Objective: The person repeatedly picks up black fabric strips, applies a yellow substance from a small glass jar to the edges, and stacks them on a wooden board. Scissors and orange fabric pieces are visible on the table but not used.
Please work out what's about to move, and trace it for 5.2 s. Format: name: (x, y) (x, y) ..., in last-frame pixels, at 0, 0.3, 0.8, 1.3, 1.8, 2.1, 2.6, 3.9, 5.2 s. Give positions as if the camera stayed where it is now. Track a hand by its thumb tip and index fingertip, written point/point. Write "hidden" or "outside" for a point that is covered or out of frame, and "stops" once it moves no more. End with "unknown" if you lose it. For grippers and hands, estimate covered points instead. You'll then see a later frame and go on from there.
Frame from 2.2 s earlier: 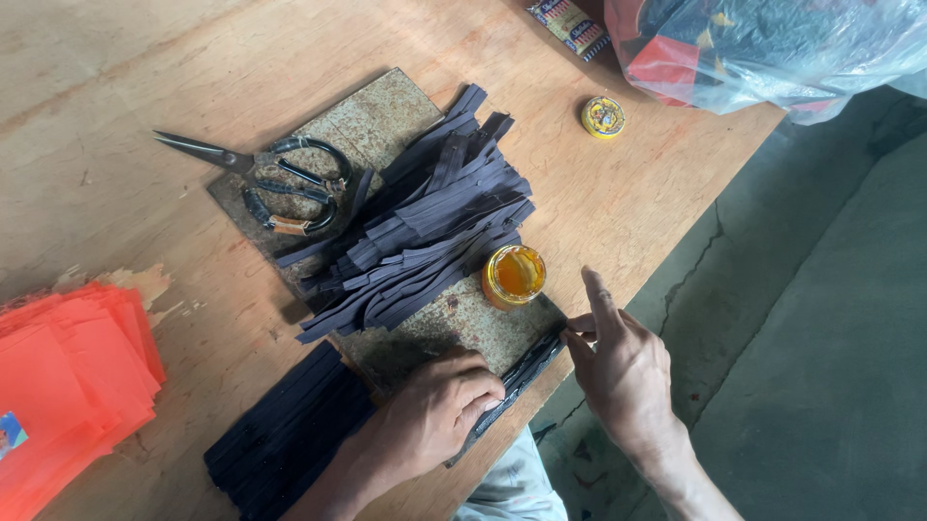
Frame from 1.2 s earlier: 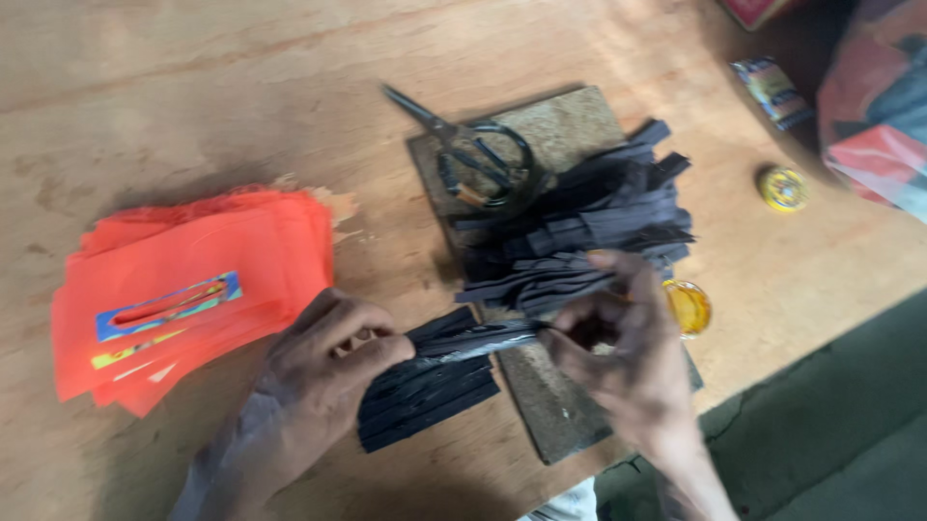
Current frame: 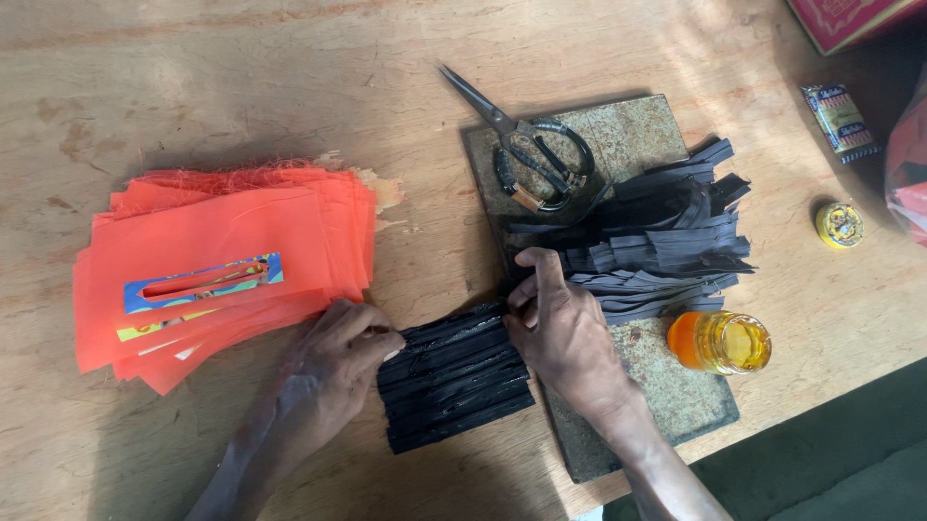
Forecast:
stack of orange fabric pieces: (225, 269) (225, 269) (222, 269) (166, 283) (202, 274) stops
left hand: (376, 360)/(394, 347) (375, 353)/(398, 327) (382, 295)/(384, 235) (330, 285)/(324, 227) (439, 334)/(426, 252) (433, 333)/(423, 252) (435, 336)/(429, 263) (438, 337)/(430, 270) (562, 343)/(607, 315)
right hand: (513, 314)/(525, 256) (530, 310)/(540, 256) (539, 313)/(539, 260) (542, 316)/(540, 266) (522, 329)/(534, 268) (514, 335)/(530, 264) (533, 329)/(546, 261) (545, 334)/(579, 293) (674, 397)/(731, 335)

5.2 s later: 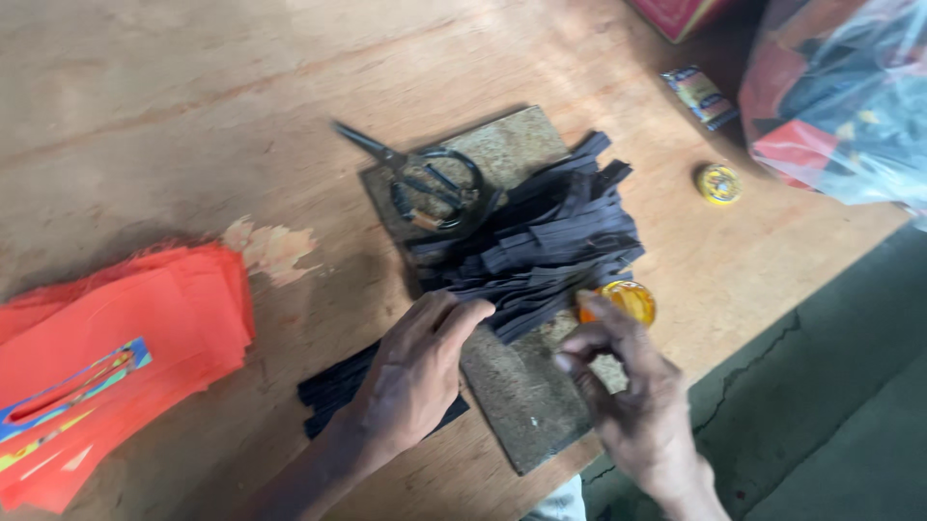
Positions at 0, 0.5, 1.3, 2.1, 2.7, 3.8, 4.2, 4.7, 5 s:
black zipper strip: hidden (579, 196) (570, 311) (590, 421) (589, 427) (652, 387) (639, 393) (621, 402) (615, 402)
left hand: (456, 340)/(484, 305) (571, 244)/(575, 230) (561, 308)/(586, 306) (603, 408)/(596, 395) (604, 409)/(610, 407) (652, 386)/(657, 381) (634, 406)/(637, 370) (599, 427)/(580, 385) (589, 430)/(570, 398)
right hand: (565, 366)/(588, 297) (654, 358)/(714, 288) (726, 369)/(787, 302) (684, 390)/(718, 331) (700, 382)/(711, 329) (712, 407)/(727, 359) (696, 407)/(717, 350) (693, 407)/(709, 347) (693, 405)/(705, 346)

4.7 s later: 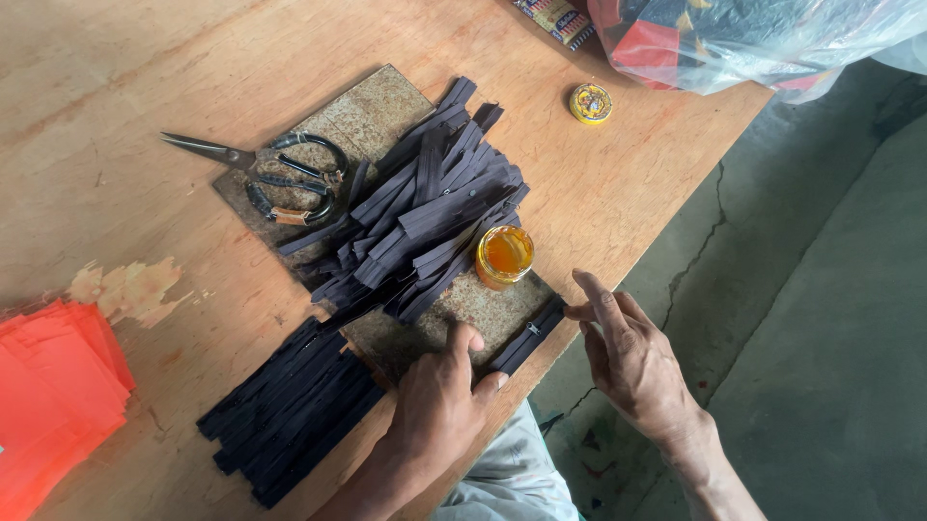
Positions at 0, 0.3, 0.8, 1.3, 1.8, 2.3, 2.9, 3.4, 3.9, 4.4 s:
black zipper strip: (521, 344) (522, 346) (519, 349) (545, 322) (541, 328) (536, 332) (530, 341) stops
left hand: (507, 375)/(479, 340) (503, 379)/(478, 354) (493, 397)/(494, 334) (530, 353)/(542, 324) (529, 331)/(530, 321) stops
right hand: (586, 330)/(582, 269) (586, 328)/(582, 269) (588, 319)/(597, 256) (537, 309)/(503, 254) (531, 288)/(497, 251) (559, 289)/(545, 248) (558, 408)/(578, 308) (547, 403)/(570, 308) (536, 446)/(516, 366) (541, 448)/(497, 394)

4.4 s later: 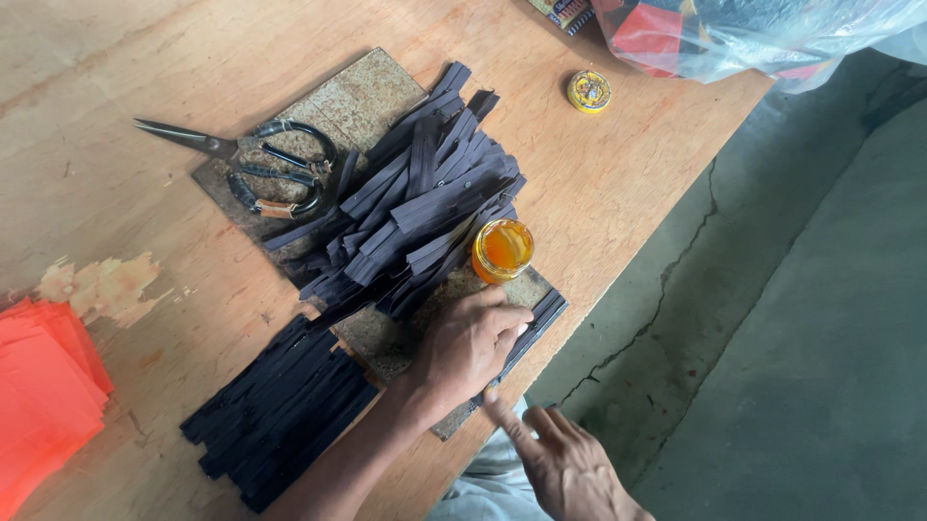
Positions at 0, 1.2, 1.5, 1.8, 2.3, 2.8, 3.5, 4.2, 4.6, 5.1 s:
right hand: (538, 445)/(493, 392) (543, 295)/(512, 247) (639, 336)/(671, 268) (567, 395)/(593, 292) (547, 403)/(571, 303) (549, 416)/(572, 316) (532, 430)/(537, 349) (549, 436)/(488, 397) (536, 446)/(487, 403) (566, 417)/(522, 358)

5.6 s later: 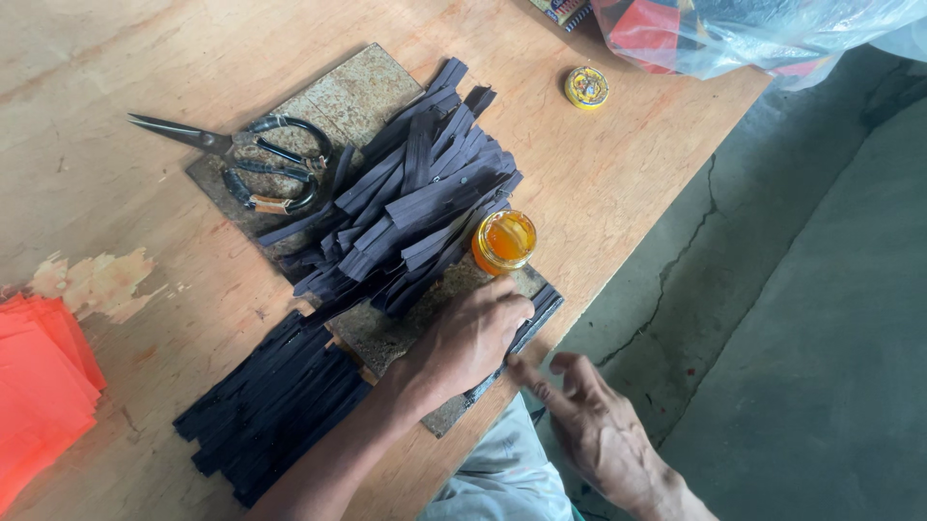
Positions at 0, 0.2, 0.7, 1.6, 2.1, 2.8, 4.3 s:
left hand: (513, 320)/(514, 324) (516, 321)/(518, 322) (508, 335)/(531, 323) (474, 375)/(483, 363) (488, 378)/(496, 367) (486, 384)/(493, 362) (487, 387)/(489, 367)
right hand: (563, 407)/(513, 363) (578, 381)/(544, 328) (583, 369)/(657, 270) (563, 312)/(589, 260) (570, 299)/(598, 249) (567, 295)/(598, 247) (557, 303)/(607, 241)

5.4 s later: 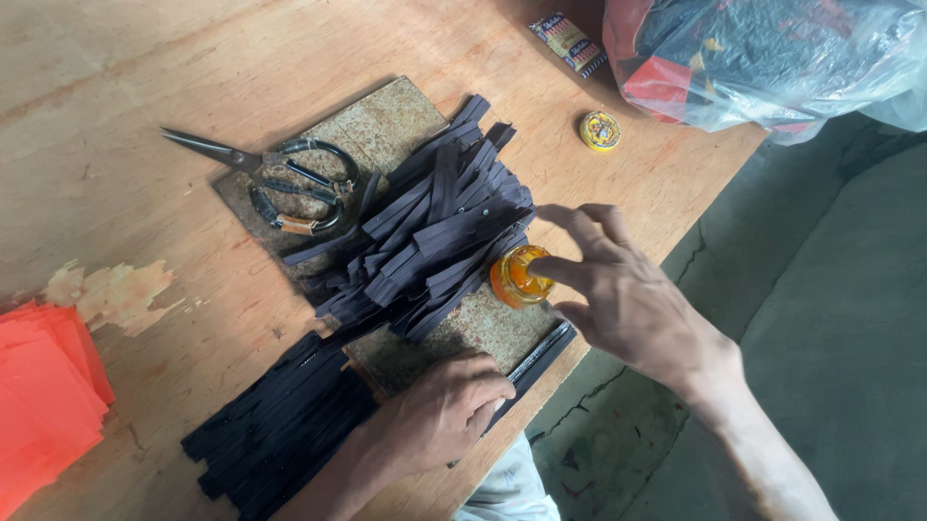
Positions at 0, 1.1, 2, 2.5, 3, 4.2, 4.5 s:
left hand: (493, 411)/(509, 396) (503, 397)/(504, 391) (499, 399)/(500, 391) (496, 395)/(501, 388) (494, 394)/(501, 384) (499, 391)/(501, 385) (501, 387)/(499, 383)
right hand: (554, 320)/(527, 274) (560, 449)/(588, 341) (537, 447)/(569, 343) (531, 468)/(553, 373) (519, 487)/(507, 416) (577, 412)/(570, 350) (581, 435)/(562, 371)

